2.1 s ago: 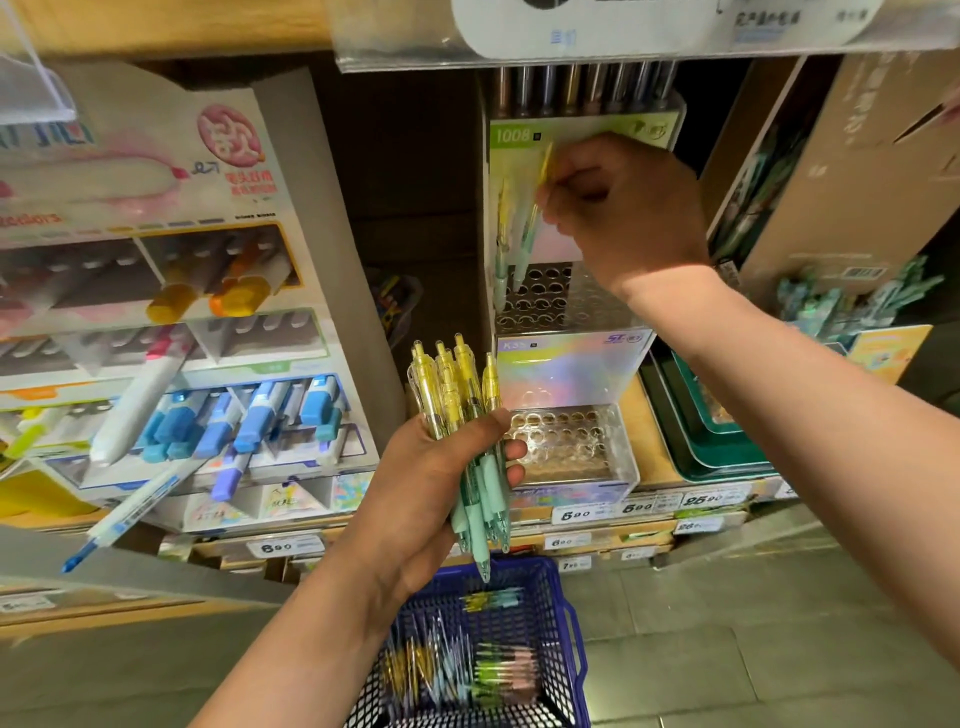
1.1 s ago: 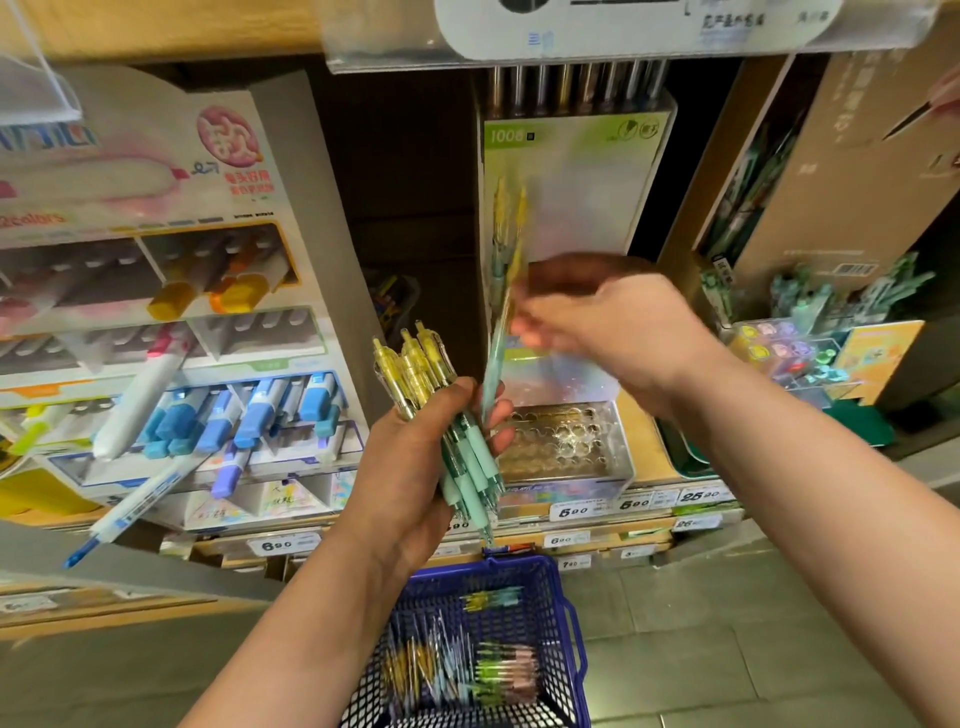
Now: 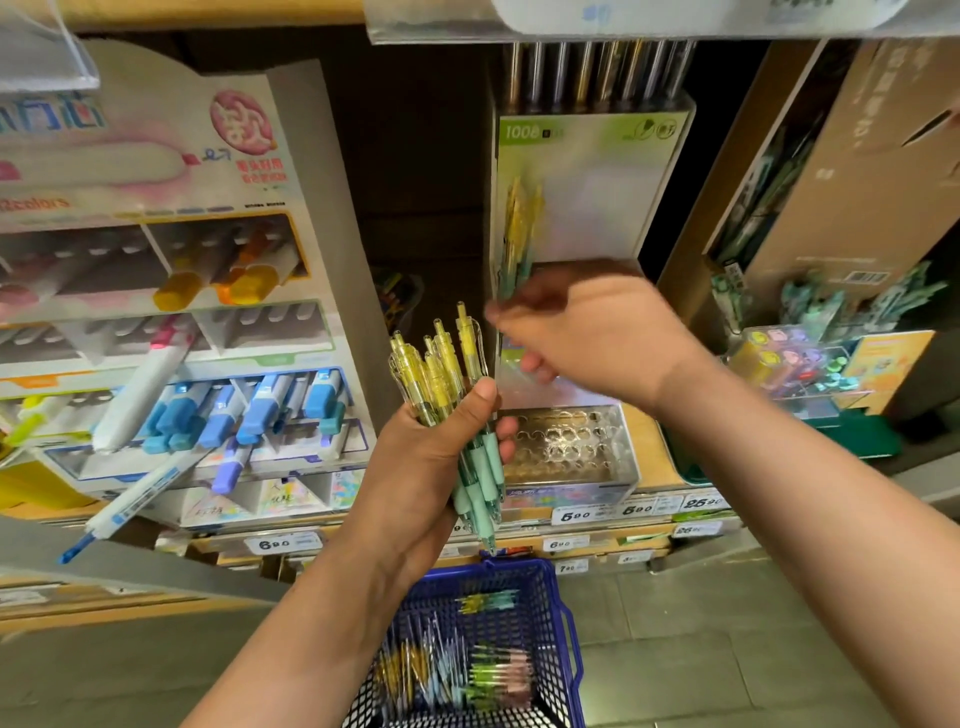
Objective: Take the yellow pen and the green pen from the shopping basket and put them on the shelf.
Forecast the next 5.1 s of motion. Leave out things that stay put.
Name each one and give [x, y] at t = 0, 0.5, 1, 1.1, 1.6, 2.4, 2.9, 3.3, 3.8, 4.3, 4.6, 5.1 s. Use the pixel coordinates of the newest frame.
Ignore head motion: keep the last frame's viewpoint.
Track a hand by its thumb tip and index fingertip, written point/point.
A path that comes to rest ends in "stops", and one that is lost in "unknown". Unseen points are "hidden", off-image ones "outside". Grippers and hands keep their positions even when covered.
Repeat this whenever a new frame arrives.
bunch of yellow and mint pens: [456, 425] [459, 430] [462, 444] [462, 442] [458, 434] [456, 445] [459, 452] [459, 453] [476, 445] [483, 447] [490, 450] [491, 445]
yellow and mint pen: [478, 402] [552, 271] [535, 249] [529, 257] [527, 256] hidden hidden hidden hidden hidden hidden hidden
yellow and mint pen: hidden hidden hidden [480, 427] [493, 410] [534, 255] [533, 227] [512, 270] stops
yellow and mint pen: hidden hidden hidden hidden hidden hidden hidden hidden [501, 433] [597, 227] [567, 203] [546, 249]
left hand: [494, 388]/[502, 390] [485, 376]/[494, 404] [486, 393]/[500, 395] [487, 390]/[499, 393] [504, 376]/[516, 380] [483, 381]/[480, 395] [490, 388]/[494, 409] [491, 389]/[493, 409] [519, 397]/[545, 403] [513, 371]/[515, 398] [519, 387]/[525, 396] [529, 384]/[531, 401]
right hand: [483, 306]/[506, 338] [565, 228]/[567, 227] [547, 219]/[541, 222] [535, 234]/[532, 239] [479, 326]/[505, 350] [567, 205]/[565, 181] [540, 188]/[551, 175] [506, 247]/[522, 239] [483, 360]/[487, 382] [630, 188]/[619, 186] [585, 175]/[574, 169] [545, 228]/[549, 232]

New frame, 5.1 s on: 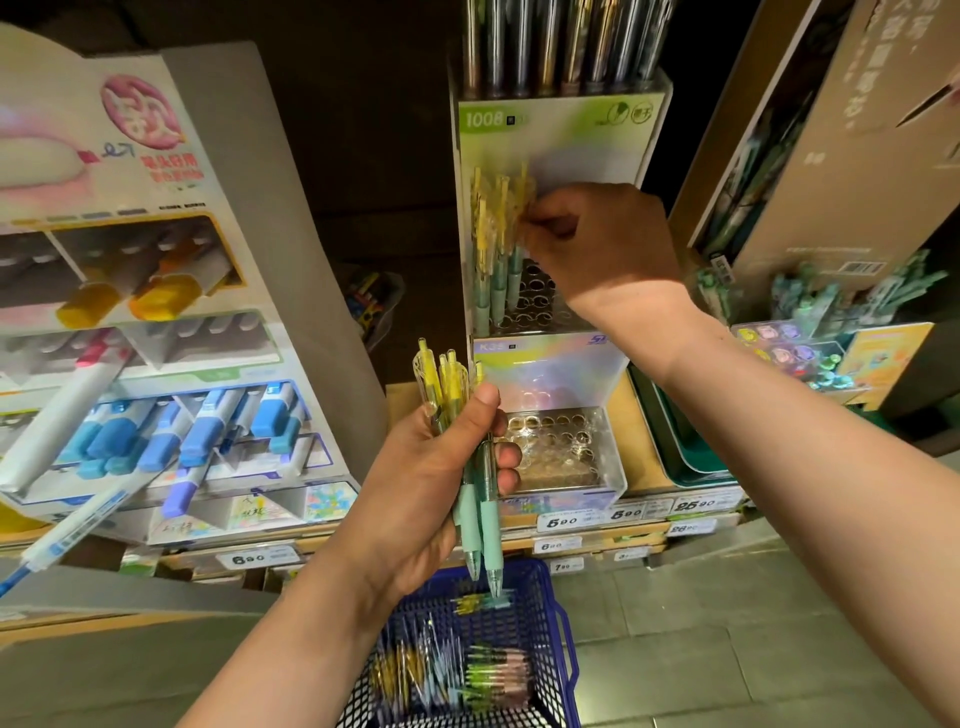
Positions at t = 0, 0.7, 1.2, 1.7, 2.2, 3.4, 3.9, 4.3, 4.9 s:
bunch of yellow and mint pens: [461, 458] [458, 448] [454, 451] [464, 454] [480, 453] [466, 443] [472, 438] [473, 422] hidden
yellow and mint pen: [487, 477] [501, 411] [502, 387] [582, 190] [543, 233] [544, 235] hidden hidden hidden
yellow and mint pen: hidden hidden hidden hidden [499, 452] [563, 198] [525, 252] [526, 248] hidden
yellow and mint pen: hidden hidden hidden hidden hidden hidden [483, 426] [488, 400] [584, 197]
yellow and mint pen: hidden hidden hidden hidden hidden hidden [463, 434] [467, 419] [478, 420]
left hand: [499, 392]/[504, 410] [502, 393]/[532, 395] [480, 378]/[526, 401] [494, 416]/[508, 405] [505, 412]/[531, 400] [484, 382]/[508, 393] [486, 384]/[501, 403] [486, 367]/[523, 397] [472, 354]/[517, 369]
right hand: [517, 223]/[523, 227] [502, 317]/[497, 336] [513, 334]/[502, 330] [618, 164]/[620, 142] [557, 201]/[560, 190] [579, 167]/[574, 157] [529, 216]/[523, 225] [483, 349]/[484, 363] [609, 162]/[595, 164]

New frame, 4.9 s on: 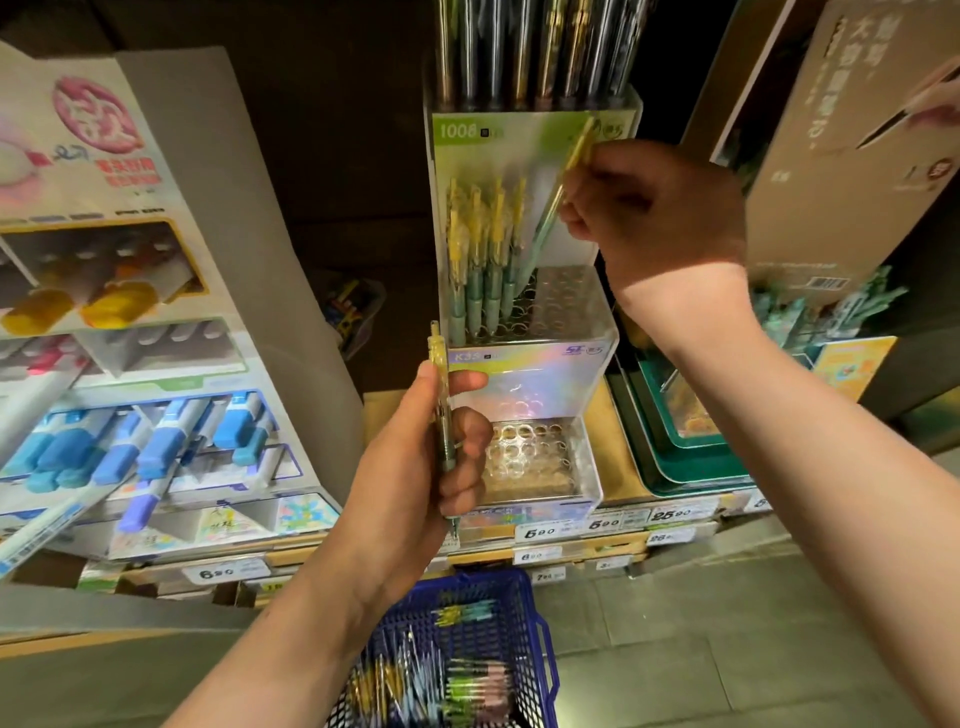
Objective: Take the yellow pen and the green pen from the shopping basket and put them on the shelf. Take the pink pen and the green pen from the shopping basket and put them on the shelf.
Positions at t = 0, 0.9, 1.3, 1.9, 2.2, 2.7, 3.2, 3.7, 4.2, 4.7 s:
yellow and mint pen: [552, 210] [517, 246] hidden hidden hidden hidden hidden hidden hidden hidden
yellow and mint pen: [446, 432] [474, 363] [524, 233] [473, 272] [474, 276] [472, 285] hidden hidden hidden hidden
left hand: [439, 366]/[486, 381] [474, 374]/[485, 358] [456, 402]/[474, 401] [426, 456]/[440, 452] [431, 433]/[446, 430] [428, 421]/[448, 417] [396, 629]/[411, 636] [403, 676]/[412, 676] [408, 640]/[416, 642] [404, 645]/[412, 649]
right hand: [576, 176]/[563, 178] [482, 326]/[490, 334] [539, 205]/[541, 190] [477, 248]/[479, 244] [476, 253]/[481, 254] [482, 319]/[491, 319] [467, 638]/[467, 611] [450, 684]/[453, 670] [476, 633]/[462, 609] [470, 630]/[465, 624]

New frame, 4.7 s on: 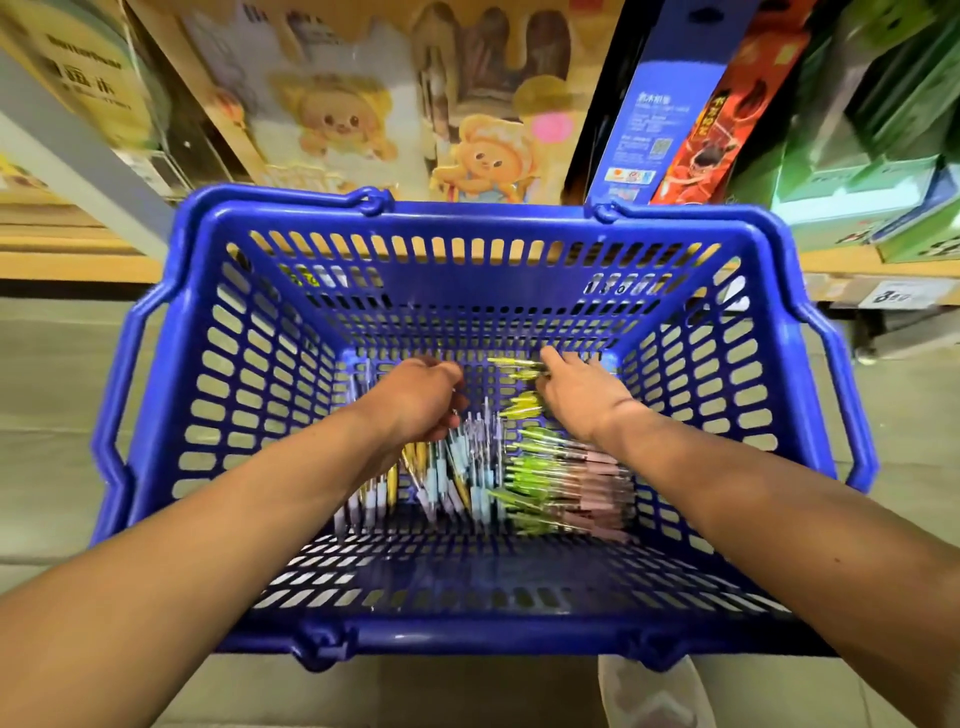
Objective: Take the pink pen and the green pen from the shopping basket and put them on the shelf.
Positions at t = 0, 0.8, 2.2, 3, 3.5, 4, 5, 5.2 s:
bunch of yellow and mint pens: [540, 387] [543, 375] [394, 396] [404, 398] [431, 402] [412, 411] [378, 406] [380, 403]
left hand: [448, 368]/[461, 383] [480, 373]/[491, 377] [414, 347]/[412, 357] [405, 329]/[426, 354] [417, 338]/[446, 357] [396, 326]/[427, 362] [411, 330]/[405, 360] [419, 336]/[412, 356]
right hand: [564, 392]/[551, 383] [528, 379]/[540, 391] [565, 397]/[542, 359] [567, 390]/[542, 373] [420, 345]/[432, 370] [400, 377]/[433, 412] [527, 378]/[512, 363] [506, 369]/[507, 375]

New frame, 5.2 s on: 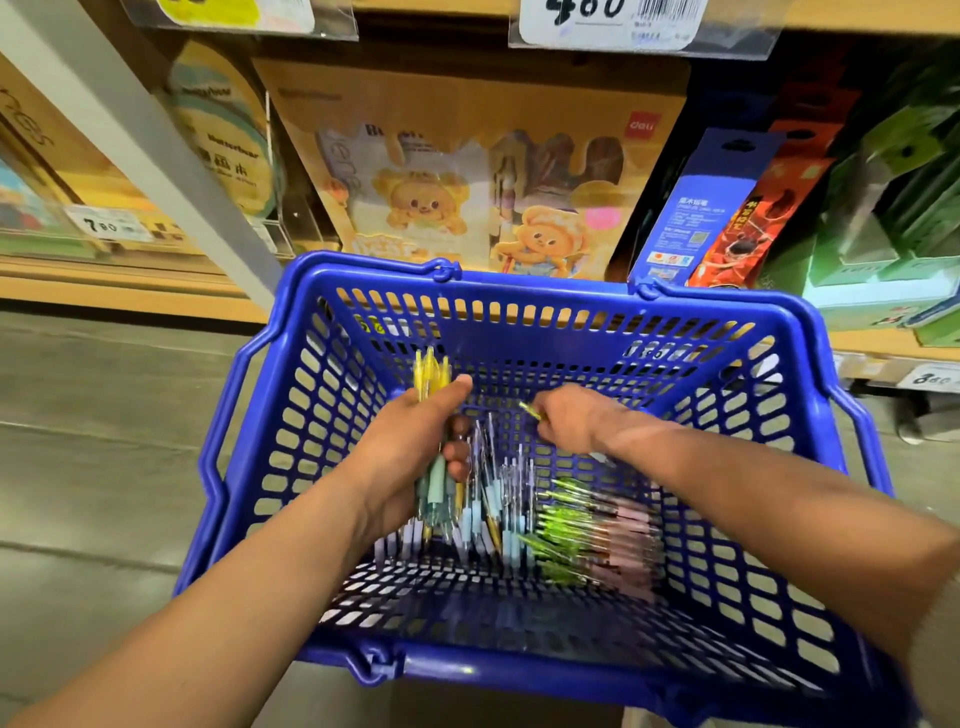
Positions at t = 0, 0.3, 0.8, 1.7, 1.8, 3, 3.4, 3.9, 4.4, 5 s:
bunch of yellow and mint pens: [434, 443] [475, 486] hidden hidden hidden hidden hidden hidden hidden hidden
yellow and mint pen: [564, 431] [527, 455] hidden hidden hidden hidden hidden hidden hidden hidden
left hand: [473, 386]/[464, 403] [506, 441]/[518, 442] unknown
right hand: [542, 418]/[543, 425] [509, 422]/[507, 433] unknown

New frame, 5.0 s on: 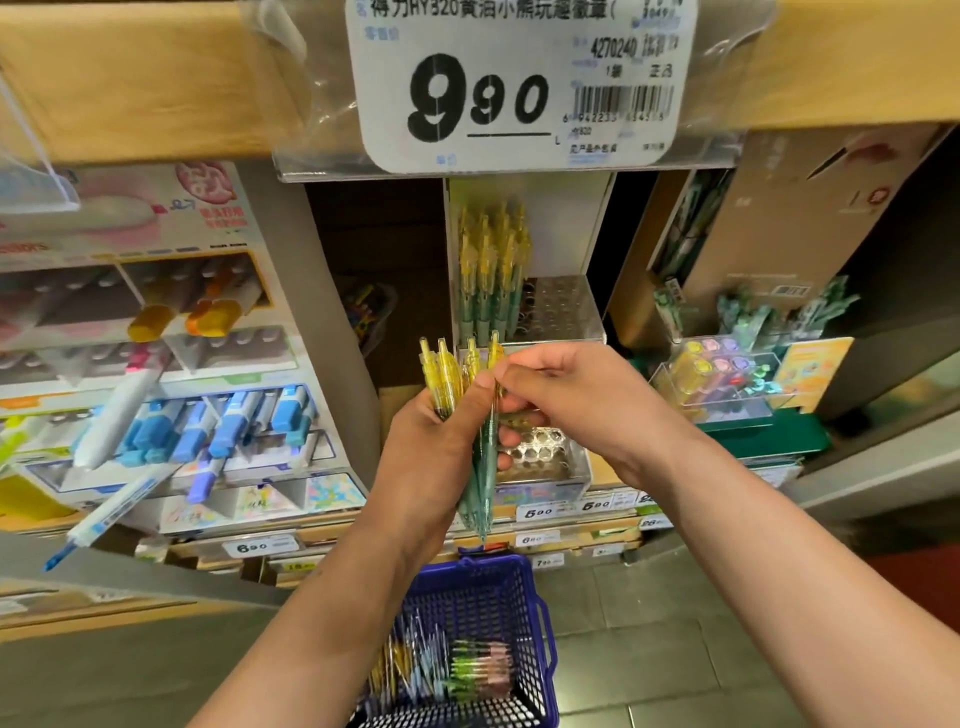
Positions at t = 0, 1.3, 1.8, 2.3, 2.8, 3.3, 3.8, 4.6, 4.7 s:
bunch of yellow and mint pens: [465, 435] [471, 433] [472, 436] [446, 447] [437, 452] [440, 432] [441, 434] [450, 447] [451, 444]
yellow and mint pen: [492, 420] [523, 290] [523, 290] hidden hidden hidden hidden hidden hidden
yellow and mint pen: hidden [489, 427] [504, 401] [506, 277] [476, 281] [469, 301] stops
yellow and mint pen: hidden hidden hidden hidden [441, 449] [451, 426] [490, 349] [486, 306] [486, 306]
left hand: [492, 372]/[518, 387] [507, 387]/[514, 394] [506, 389]/[529, 401] [470, 386]/[472, 410] [450, 398]/[449, 415] [446, 379]/[477, 394] [449, 375]/[480, 386] [465, 395]/[485, 388] [464, 393]/[484, 387]
right hand: [497, 367]/[491, 376] [533, 307]/[537, 315] [513, 339]/[501, 353] [519, 255]/[521, 233] [477, 259]/[477, 241] [477, 312]/[481, 312] [517, 307]/[512, 300] [493, 294]/[495, 283] [495, 297]/[498, 288]

